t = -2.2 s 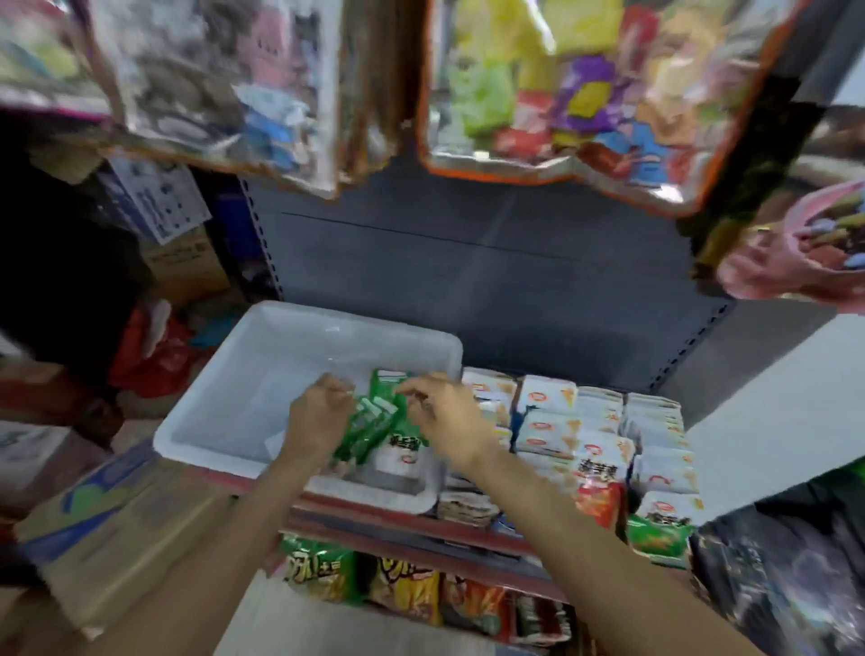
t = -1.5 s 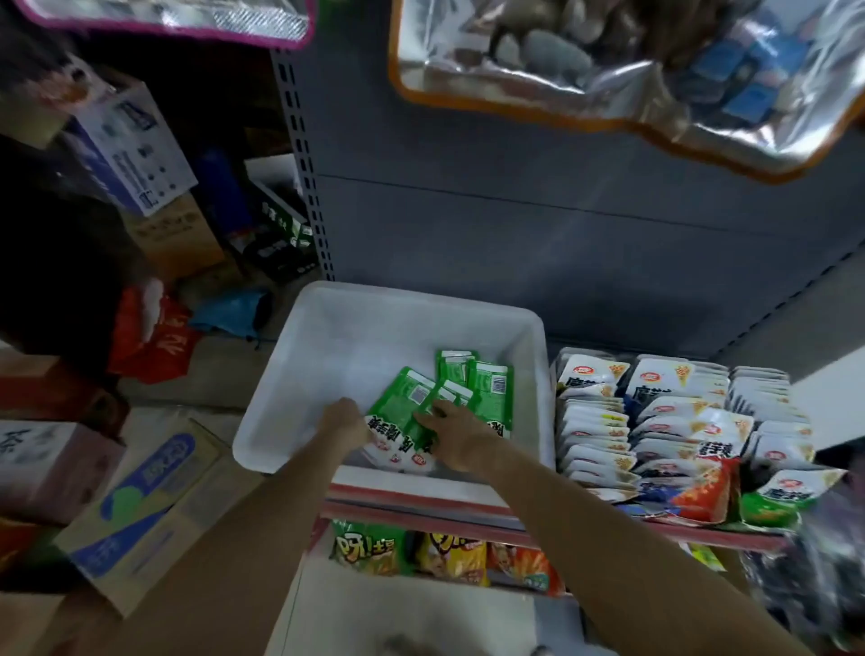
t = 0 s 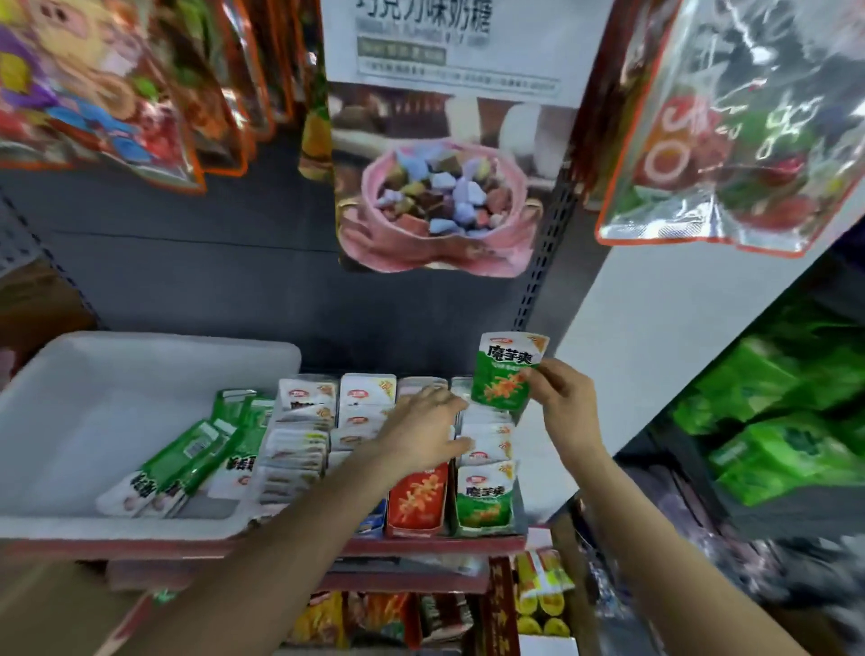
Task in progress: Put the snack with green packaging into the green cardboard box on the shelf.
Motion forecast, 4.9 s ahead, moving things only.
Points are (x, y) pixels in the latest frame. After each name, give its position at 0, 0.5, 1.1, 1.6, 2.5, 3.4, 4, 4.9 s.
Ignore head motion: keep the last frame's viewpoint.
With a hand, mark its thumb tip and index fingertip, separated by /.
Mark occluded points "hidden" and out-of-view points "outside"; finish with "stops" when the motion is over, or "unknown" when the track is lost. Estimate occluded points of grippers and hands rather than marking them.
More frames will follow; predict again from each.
green and white snack packet: (507, 369) (516, 363) (480, 399) (467, 396) hidden hidden hidden hidden
green and white snack packet: (162, 467) (162, 467) (162, 467) (162, 467) (171, 463) (173, 395) (479, 362) (492, 377)
left hand: (474, 434)/(468, 393) (484, 427)/(473, 402) (475, 437)/(474, 406) (457, 410)/(462, 389) (131, 506)/(128, 483) (132, 381)/(142, 393) (427, 399)/(433, 377) (467, 425)/(471, 410)
right hand: (523, 372)/(515, 371) (534, 366)/(522, 361) (508, 409)/(503, 413) (486, 396)/(471, 393) (188, 480)/(189, 462) (204, 387)/(190, 375) (496, 368)/(489, 372) (509, 388)/(501, 386)

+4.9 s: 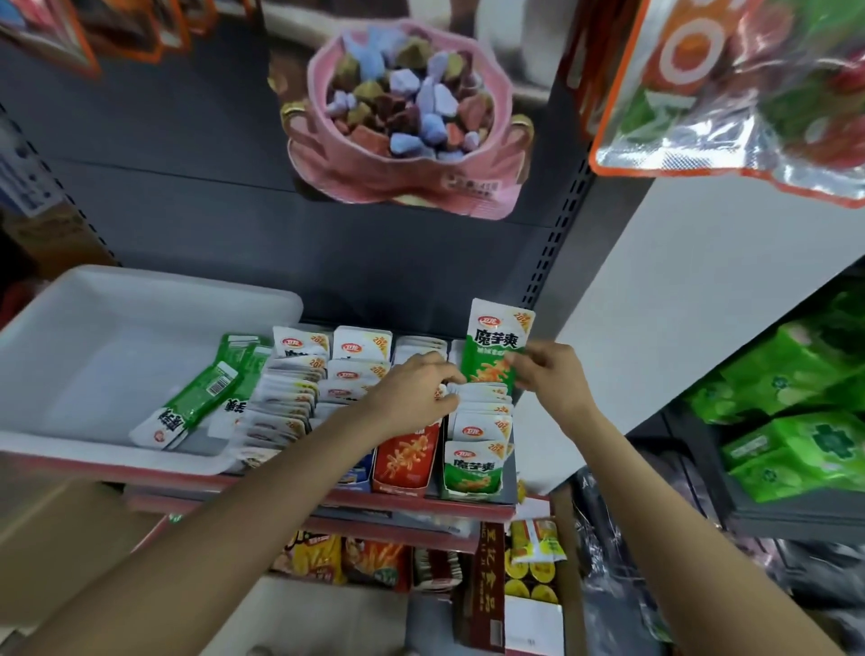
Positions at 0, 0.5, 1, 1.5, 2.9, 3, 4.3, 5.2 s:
green and white snack packet: (493, 342) (473, 363) (457, 355) hidden hidden hidden hidden hidden
green and white snack packet: (186, 407) (186, 407) (186, 407) (186, 407) (217, 278) (267, 279) (491, 354) hidden
left hand: (459, 389)/(466, 375) (455, 393)/(468, 374) (431, 372)/(444, 349) (172, 376)/(173, 376) (196, 309)/(191, 294) (252, 299)/(239, 274) (460, 401)/(474, 375) (283, 354)/(298, 343)
right hand: (509, 355)/(501, 352) (499, 361)/(497, 356) (478, 356)/(464, 344) (190, 349)/(182, 342) (232, 302)/(235, 325) (289, 299)/(279, 325) (493, 366)/(494, 362) (359, 348)/(340, 345)

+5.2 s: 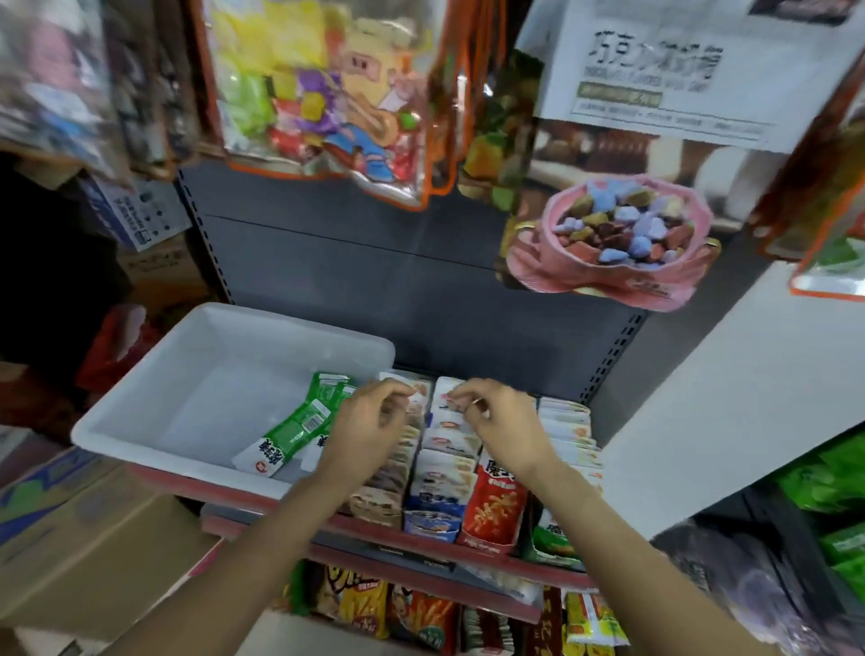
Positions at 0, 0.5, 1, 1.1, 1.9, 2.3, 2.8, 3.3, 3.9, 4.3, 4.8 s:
green and white snack packet: (284, 437) (281, 441) (302, 426) (297, 408) (528, 385) (624, 405) (574, 421) (558, 426) hidden hidden hidden
green and white snack packet: (328, 422) (328, 422) (328, 422) (328, 422) (328, 422) (328, 422) (328, 422) (328, 422) (328, 422) (328, 422) (290, 418)
left hand: (401, 400)/(413, 391) (252, 429)/(255, 432) (270, 421)/(267, 421) (267, 398)/(265, 400) (488, 372)/(507, 385) (533, 451)/(555, 410) (533, 459)/(564, 433) (531, 451)/(559, 430) (306, 404)/(319, 399) (296, 441)/(297, 446) (277, 420)/(274, 418)
right hand: (469, 401)/(450, 395) (296, 438)/(300, 419) (304, 456)/(310, 412) (304, 437)/(306, 394) (559, 407)/(550, 392) (645, 422)/(638, 417) (588, 434)/(580, 435) (583, 426)/(584, 424) (346, 384)/(336, 376) (300, 436)/(323, 429) (305, 434)/(300, 397)

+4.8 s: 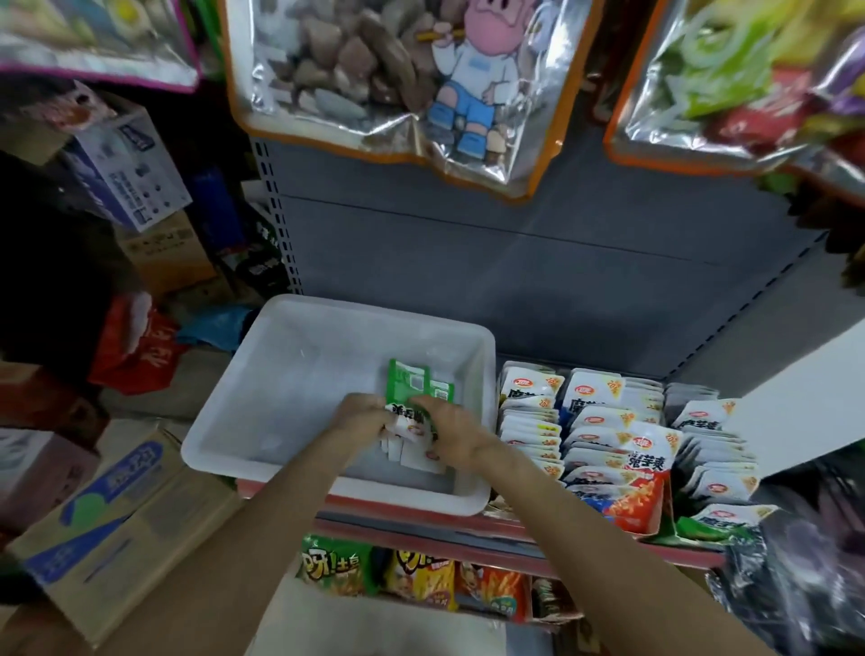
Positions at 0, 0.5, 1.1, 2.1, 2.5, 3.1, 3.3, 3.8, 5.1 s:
green and white snack packet: (409, 421) (584, 344) (749, 378) (694, 401) hidden hidden hidden hidden hidden
green and white snack packet: hidden hidden (433, 417) (433, 417) (433, 417) (433, 417) (427, 414) (385, 395) (764, 394)
left hand: (391, 423)/(392, 421) (555, 333)/(572, 357) (698, 422)/(711, 404) (699, 424)/(710, 409) (547, 374)/(559, 364) (373, 433)/(374, 437) (387, 446)/(387, 446) (359, 390)/(365, 394) (710, 438)/(719, 422)
right hand: (433, 437)/(413, 396) (620, 365)/(605, 346) (788, 379)/(772, 378) (747, 405)/(713, 400) (625, 373)/(595, 362) (408, 433)/(415, 412) (413, 435)/(420, 432) (414, 428)/(410, 391) (777, 395)/(765, 395)

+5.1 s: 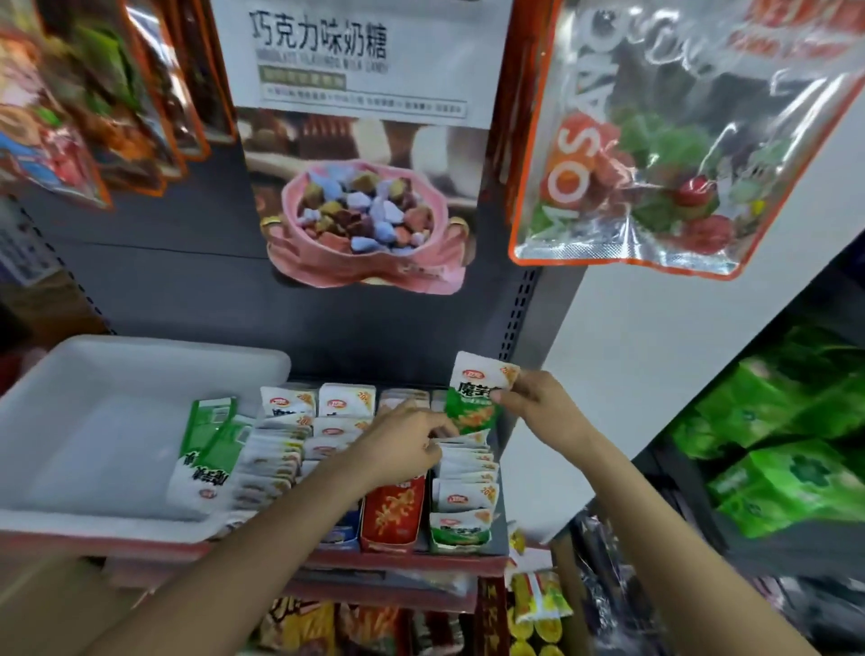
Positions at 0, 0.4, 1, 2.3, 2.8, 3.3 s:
green and white snack packet: (478, 392) (460, 402) (442, 417) hidden hidden hidden
green and white snack packet: (216, 467) (216, 467) (216, 467) (170, 456) (295, 364) (489, 370)
left hand: (437, 439)/(458, 424) (437, 445)/(454, 423) (386, 414)/(406, 399) (164, 452)/(145, 456) (259, 344)/(274, 365) (443, 426)/(454, 394)
right hand: (491, 392)/(484, 392) (482, 413)/(481, 428) (442, 388)/(429, 377) (181, 473)/(182, 441) (312, 374)/(299, 358) (512, 368)/(515, 381)

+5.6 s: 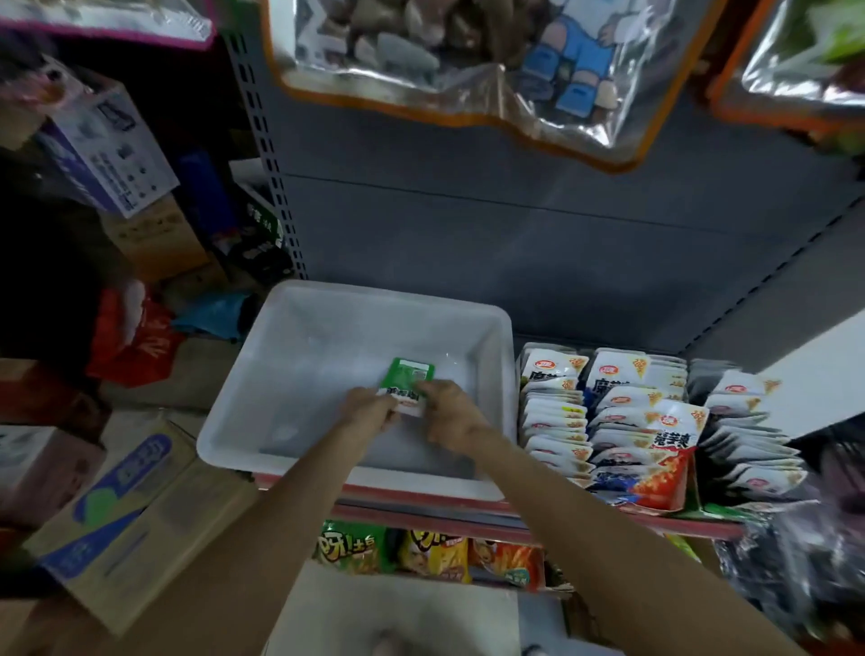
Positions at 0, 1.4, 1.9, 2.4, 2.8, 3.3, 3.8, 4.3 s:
green and white snack packet: (404, 385) (786, 368) (734, 386) (730, 404) (742, 396) (746, 396) (738, 392) (737, 386)
left hand: (393, 408)/(400, 412) (737, 409)/(743, 390) (731, 423)/(744, 399) (731, 432)/(749, 413) (739, 385)/(733, 374) (731, 400)/(733, 371) (730, 412)/(740, 392) (727, 392)/(728, 384)
right hand: (432, 410)/(415, 392) (825, 367)/(806, 366) (768, 401)/(755, 403) (764, 401)/(752, 410) (774, 411)/(732, 407) (782, 388)/(758, 368) (752, 382)/(723, 367) (742, 386)/(717, 375)

